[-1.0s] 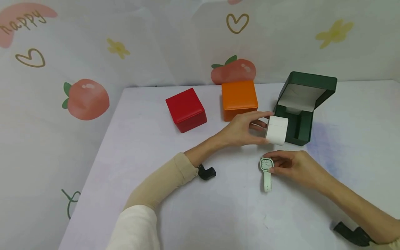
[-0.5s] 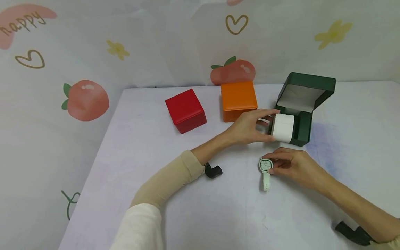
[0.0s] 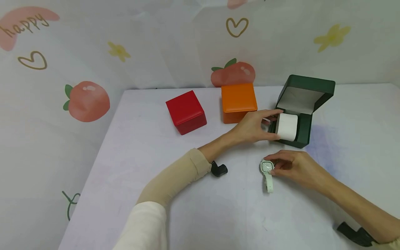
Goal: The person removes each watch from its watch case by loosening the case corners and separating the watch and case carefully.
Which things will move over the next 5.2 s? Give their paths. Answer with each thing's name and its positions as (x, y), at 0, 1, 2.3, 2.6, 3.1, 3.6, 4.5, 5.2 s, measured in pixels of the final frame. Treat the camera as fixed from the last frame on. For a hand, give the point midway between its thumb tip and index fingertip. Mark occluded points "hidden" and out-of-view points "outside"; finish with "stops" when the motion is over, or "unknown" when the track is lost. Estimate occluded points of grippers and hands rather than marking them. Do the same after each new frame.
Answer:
left hand: (280, 125) (287, 124) (289, 124) (289, 124) (289, 124) (289, 124) (289, 124) (274, 126)
right hand: (267, 169) (269, 168) (269, 168) (268, 168) (268, 168) (268, 167) (271, 164) (272, 156)

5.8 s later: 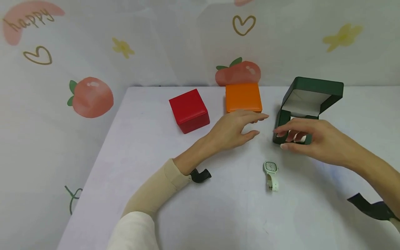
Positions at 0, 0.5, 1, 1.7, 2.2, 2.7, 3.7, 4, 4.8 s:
left hand: (262, 125) (248, 122) (237, 114) (231, 112) (226, 111) stops
right hand: (280, 142) (273, 132) (266, 118) (258, 106) (255, 106) (254, 109) (251, 104) stops

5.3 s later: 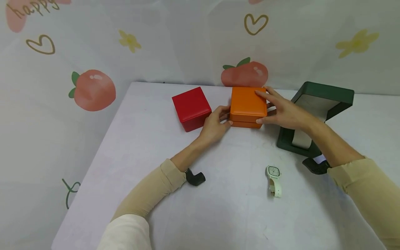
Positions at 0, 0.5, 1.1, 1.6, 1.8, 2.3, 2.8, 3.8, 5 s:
right hand: (256, 105) (255, 103) (256, 102) (255, 101) (254, 100) (256, 96) (256, 93) (262, 78) (265, 72)

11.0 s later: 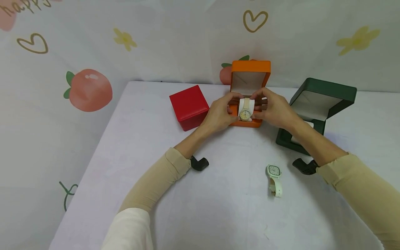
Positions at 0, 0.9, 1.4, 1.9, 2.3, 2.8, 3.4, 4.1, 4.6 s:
cream wristwatch on white cushion: (246, 110) (246, 109) (247, 107) (248, 106) (249, 104) (252, 105) (254, 112) (253, 121) (254, 128)
left hand: (240, 107) (241, 106) (243, 104) (243, 104) (244, 102) (246, 102) (247, 109) (246, 119) (245, 127)
right hand: (252, 107) (252, 104) (254, 101) (254, 100) (256, 98) (258, 97) (262, 102) (260, 112) (261, 121)

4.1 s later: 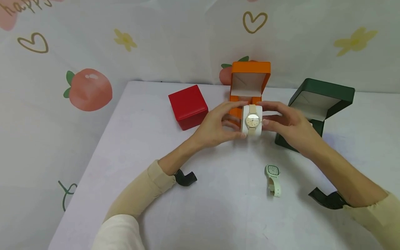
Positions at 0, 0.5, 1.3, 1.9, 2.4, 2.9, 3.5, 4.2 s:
cream wristwatch on white cushion: (252, 121) (253, 128) (254, 138) (255, 138) (256, 139) (255, 139) (257, 143) (257, 138)
left hand: (245, 119) (245, 127) (246, 137) (245, 139) (245, 138) (246, 139) (248, 142) (247, 138)
right hand: (259, 112) (260, 121) (247, 135) (247, 135) (250, 138) (252, 139) (255, 143) (250, 136)

